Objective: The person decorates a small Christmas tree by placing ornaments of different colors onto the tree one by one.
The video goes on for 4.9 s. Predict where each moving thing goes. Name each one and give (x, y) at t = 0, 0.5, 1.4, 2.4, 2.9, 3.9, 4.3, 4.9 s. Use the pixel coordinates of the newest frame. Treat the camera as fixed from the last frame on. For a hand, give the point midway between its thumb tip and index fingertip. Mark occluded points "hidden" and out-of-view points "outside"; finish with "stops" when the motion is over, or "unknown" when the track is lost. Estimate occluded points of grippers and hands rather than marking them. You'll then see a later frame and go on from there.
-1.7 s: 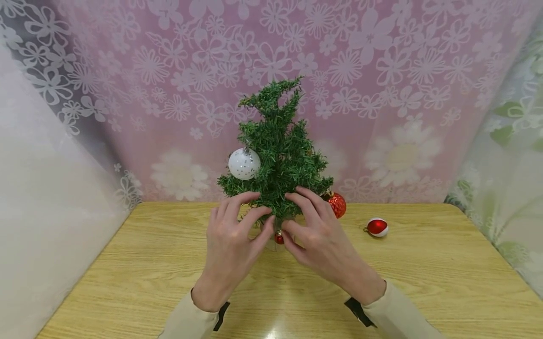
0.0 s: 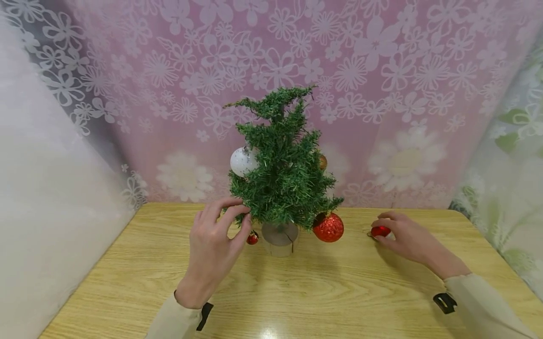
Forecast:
red and white ball ornament: (381, 232) (386, 235) (390, 233) (388, 233) (378, 237) (346, 258) (337, 265) (340, 274)
left hand: (254, 214) (252, 211) (256, 216) (272, 232) (275, 239) (309, 259) (314, 265) (305, 261)
right hand: (377, 233) (383, 239) (392, 238) (389, 240) (386, 243) (354, 267) (345, 275) (338, 277)

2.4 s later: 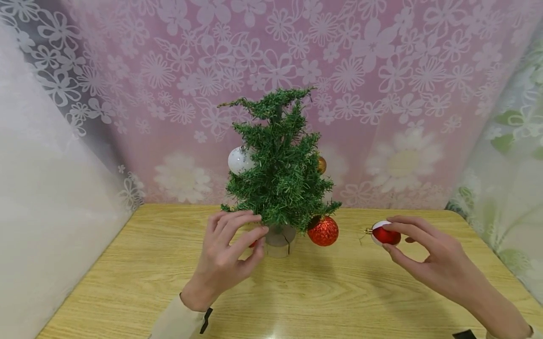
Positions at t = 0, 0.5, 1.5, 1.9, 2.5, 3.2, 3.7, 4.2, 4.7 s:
red and white ball ornament: (386, 234) (376, 237) (344, 259) (336, 266) (339, 275) (341, 285) (339, 284) (326, 282) (313, 280)
left hand: (270, 233) (274, 240) (307, 260) (312, 266) (304, 262) (304, 266) (307, 272) (306, 269) (298, 261)
right hand: (387, 241) (384, 244) (352, 268) (344, 276) (337, 278) (329, 280) (321, 279) (318, 274) (319, 265)

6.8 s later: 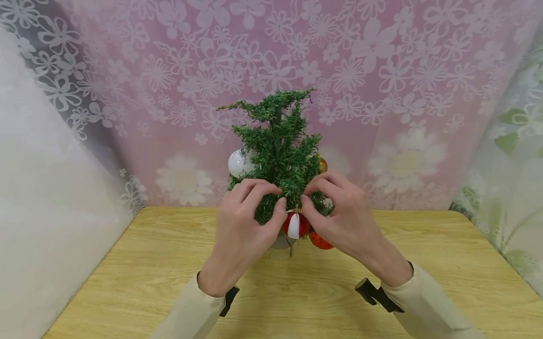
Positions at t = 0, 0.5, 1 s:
left hand: (286, 197) (267, 201) (272, 197)
right hand: (310, 201) (320, 207) (330, 206)

